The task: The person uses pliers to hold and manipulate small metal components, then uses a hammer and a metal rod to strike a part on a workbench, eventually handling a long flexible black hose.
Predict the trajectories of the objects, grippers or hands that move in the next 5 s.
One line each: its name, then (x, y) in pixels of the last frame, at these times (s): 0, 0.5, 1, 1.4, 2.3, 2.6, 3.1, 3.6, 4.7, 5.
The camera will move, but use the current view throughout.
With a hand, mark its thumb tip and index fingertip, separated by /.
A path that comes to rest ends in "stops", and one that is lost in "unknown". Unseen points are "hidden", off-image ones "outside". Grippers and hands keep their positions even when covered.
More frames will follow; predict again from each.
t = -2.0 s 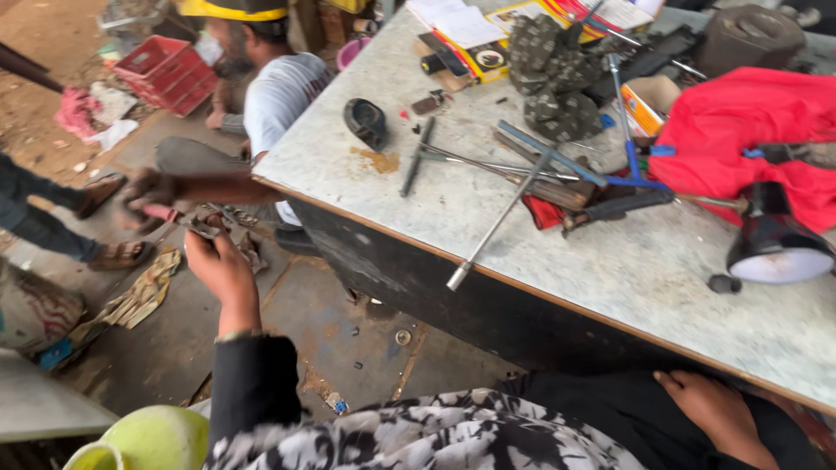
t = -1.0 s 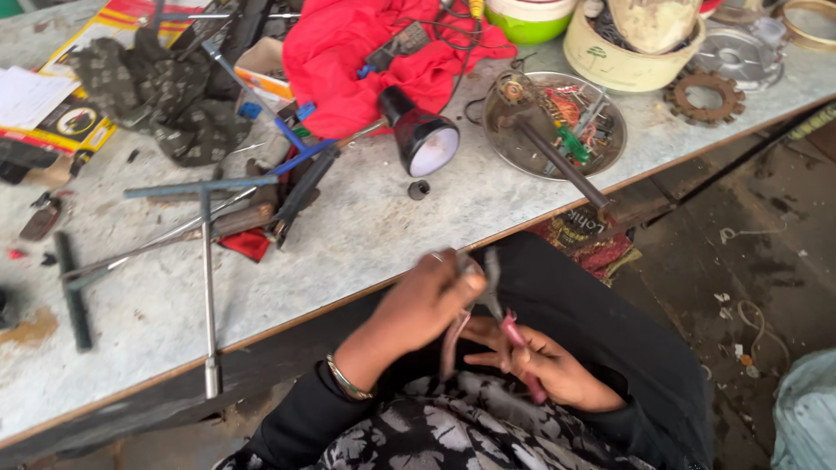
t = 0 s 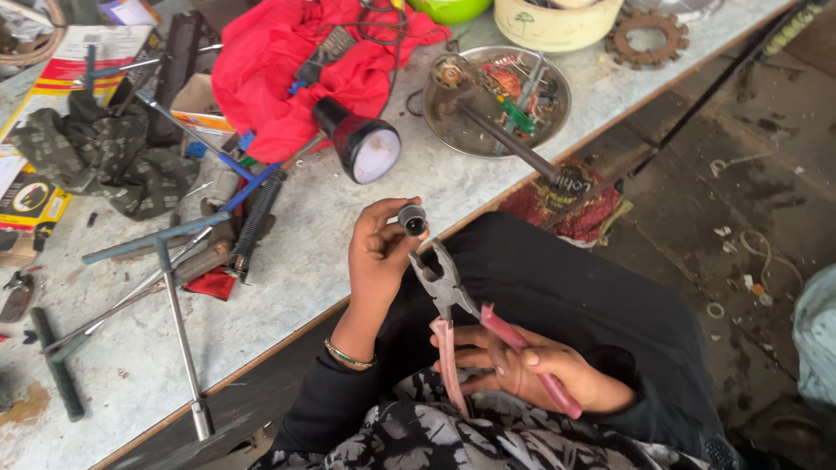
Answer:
pliers with pink-red handles: (466, 317) (463, 319) (467, 317) (469, 319) (461, 325) (466, 323) (471, 324) (467, 324) (483, 326) (489, 312)
small black cylindrical socket part: (413, 221) (415, 234) (409, 242) (413, 246) (410, 265) (415, 261) (416, 263) (414, 271) (407, 286) (411, 262)
left hand: (421, 236)/(404, 204) (427, 246)/(403, 220) (415, 252)/(397, 230) (421, 259)/(398, 239) (387, 256)/(425, 239) (405, 256)/(425, 251) (403, 268)/(428, 240) (418, 278)/(431, 249) (425, 271)/(434, 267) (441, 252)/(445, 250)
right hand: (521, 353)/(453, 331) (511, 358)/(494, 372) (517, 345)/(460, 308) (515, 345)/(463, 330) (499, 355)/(445, 335) (491, 376)/(455, 344) (487, 380)/(463, 339) (487, 372)/(471, 303) (498, 382)/(473, 319) (502, 370)/(481, 307)

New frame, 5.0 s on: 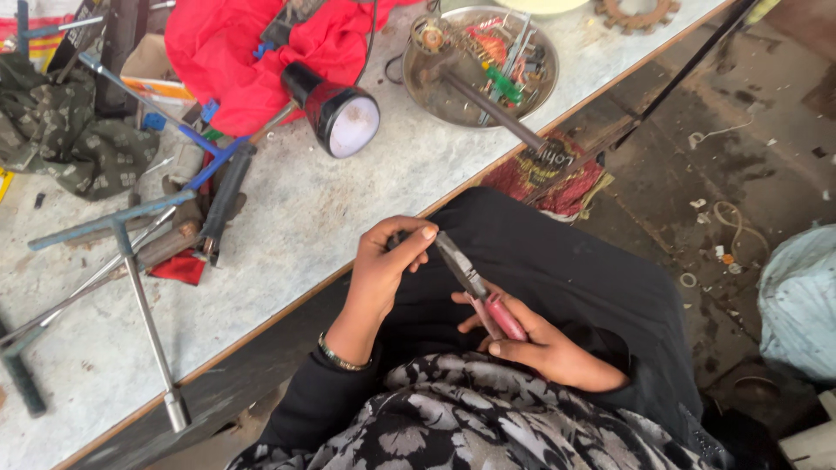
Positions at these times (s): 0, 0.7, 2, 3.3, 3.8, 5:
pliers with pink-red handles: (479, 292) (520, 277) (501, 297) (486, 301) (485, 305) (505, 308)
small black cylindrical socket part: (398, 242) (439, 146) (458, 221) (446, 228) (442, 232) (458, 232)
left hand: (430, 231)/(433, 229) (422, 131)/(443, 129) (440, 217)/(455, 217) (432, 217)/(446, 216) (429, 223)/(445, 224) (451, 234)/(468, 210)
right hand: (492, 350)/(470, 287) (531, 329)/(505, 270) (540, 330)/(470, 304) (512, 334)/(490, 313) (511, 343)/(489, 311) (523, 345)/(481, 314)

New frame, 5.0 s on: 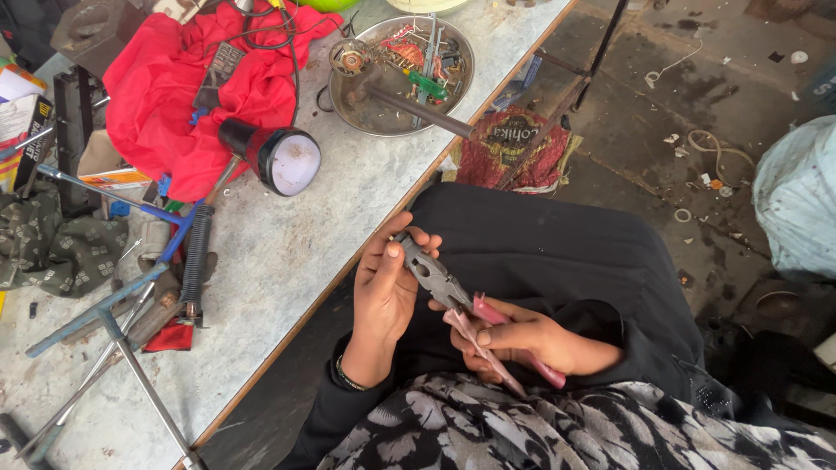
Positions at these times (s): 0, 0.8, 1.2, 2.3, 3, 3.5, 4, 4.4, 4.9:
pliers with pink-red handles: (462, 305) (453, 299) (462, 301) (472, 284) (476, 272) (479, 259) (464, 263) (492, 251) (452, 295)
small black cylindrical socket part: (401, 243) (386, 248) (394, 254) (391, 259) (389, 190) (364, 123) (366, 127) (367, 130) (376, 202)
left hand: (393, 247)/(407, 219) (380, 250)/(403, 233) (399, 258)/(414, 233) (408, 247)/(419, 238) (382, 163)/(393, 156) (375, 108)/(375, 102) (368, 108)/(356, 90) (348, 122)/(364, 113) (350, 188)/(380, 183)
right hand: (482, 338)/(444, 316) (465, 342)/(439, 306) (472, 336)/(447, 288) (480, 329)/(458, 281) (484, 315)/(462, 276) (487, 302)/(468, 252) (472, 303)/(453, 260) (497, 287)/(477, 248) (476, 324)/(436, 292)

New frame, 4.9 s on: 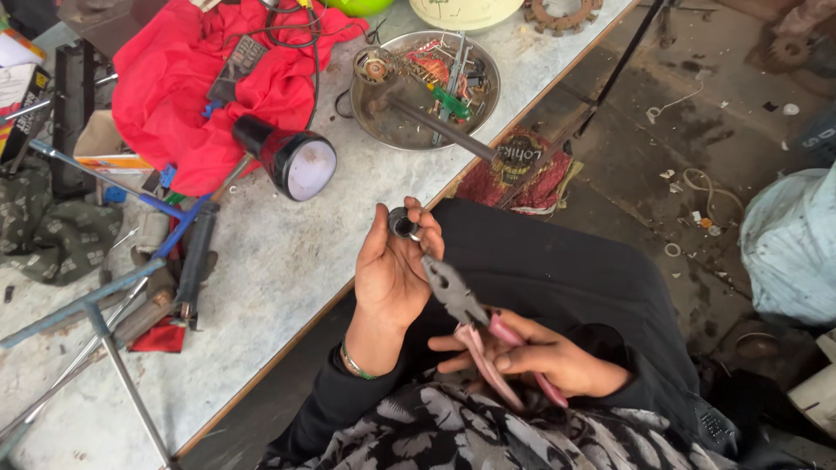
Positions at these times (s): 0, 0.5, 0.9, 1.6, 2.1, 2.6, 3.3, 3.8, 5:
pliers with pink-red handles: (477, 324) (491, 323) (490, 339) (487, 334) (491, 346) (500, 347) (488, 351) (487, 350) (478, 353)
small black cylindrical socket part: (402, 223) (409, 215) (414, 208) (431, 248) (431, 279) (398, 259) (420, 280) hidden hidden
left hand: (376, 207)/(409, 205) (350, 91)/(370, 82) (385, 190)/(427, 196) (403, 230)/(443, 233) (439, 303)/(454, 267) (426, 262)/(416, 229) (414, 277)/(447, 261) (416, 275)/(444, 262) (406, 291)/(434, 269)
right hand: (502, 356)/(458, 319) (514, 366)/(473, 331) (515, 376)/(470, 332) (501, 374)/(471, 340) (520, 384)/(483, 348) (529, 389)/(487, 352) (519, 377)/(476, 341) (519, 380)/(501, 372) (509, 385)/(465, 351)

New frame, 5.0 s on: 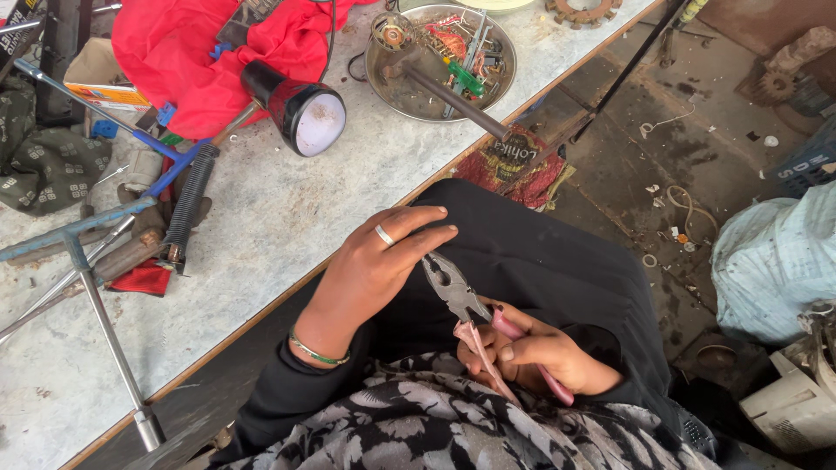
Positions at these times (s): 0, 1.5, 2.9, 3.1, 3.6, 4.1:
small black cylindrical socket part: hidden (425, 244) (428, 231) (422, 226) (416, 231) (413, 231)
left hand: (417, 249)/(450, 229) (420, 268)/(438, 221) (414, 240)/(428, 208) (423, 230)/(432, 190) (422, 230)/(429, 198) (427, 227)/(427, 200)
right hand: (505, 354)/(463, 319) (506, 376)/(464, 338) (502, 370)/(462, 333) stops

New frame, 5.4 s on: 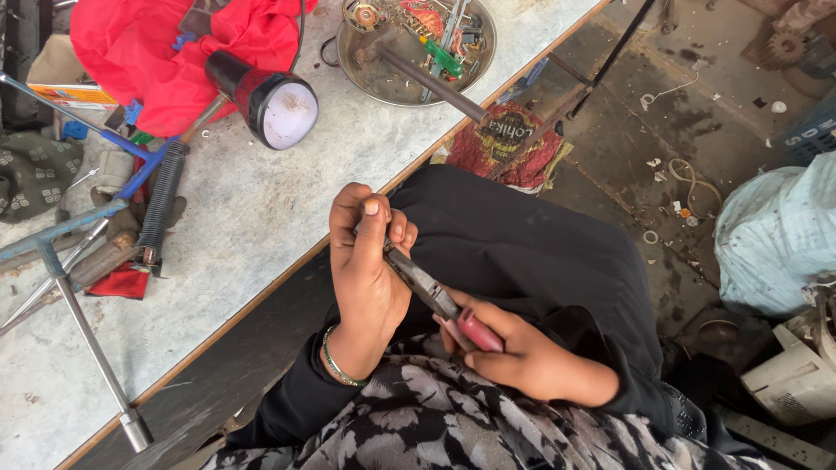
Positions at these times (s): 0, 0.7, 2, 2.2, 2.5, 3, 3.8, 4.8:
pliers with pink-red handles: (451, 311) (462, 289) (354, 140) stops
small black cylindrical socket part: hidden (340, 217) (461, 256) (481, 262) (486, 263) (452, 238) (465, 243) (481, 248)
left hand: (373, 206)/(368, 191) (315, 214)/(320, 190) (449, 271)/(439, 239) (461, 280)/(459, 247) (466, 280)/(465, 250) (442, 248)/(442, 228) (440, 240)/(464, 226) (461, 245)/(476, 232)
right hand: (468, 363)/(435, 303) (457, 322)/(450, 263) (489, 234)/(470, 231) (501, 239)/(490, 228) (503, 241)/(497, 227) (482, 242)/(479, 231) (484, 251)/(487, 240) (500, 245)/(500, 240)

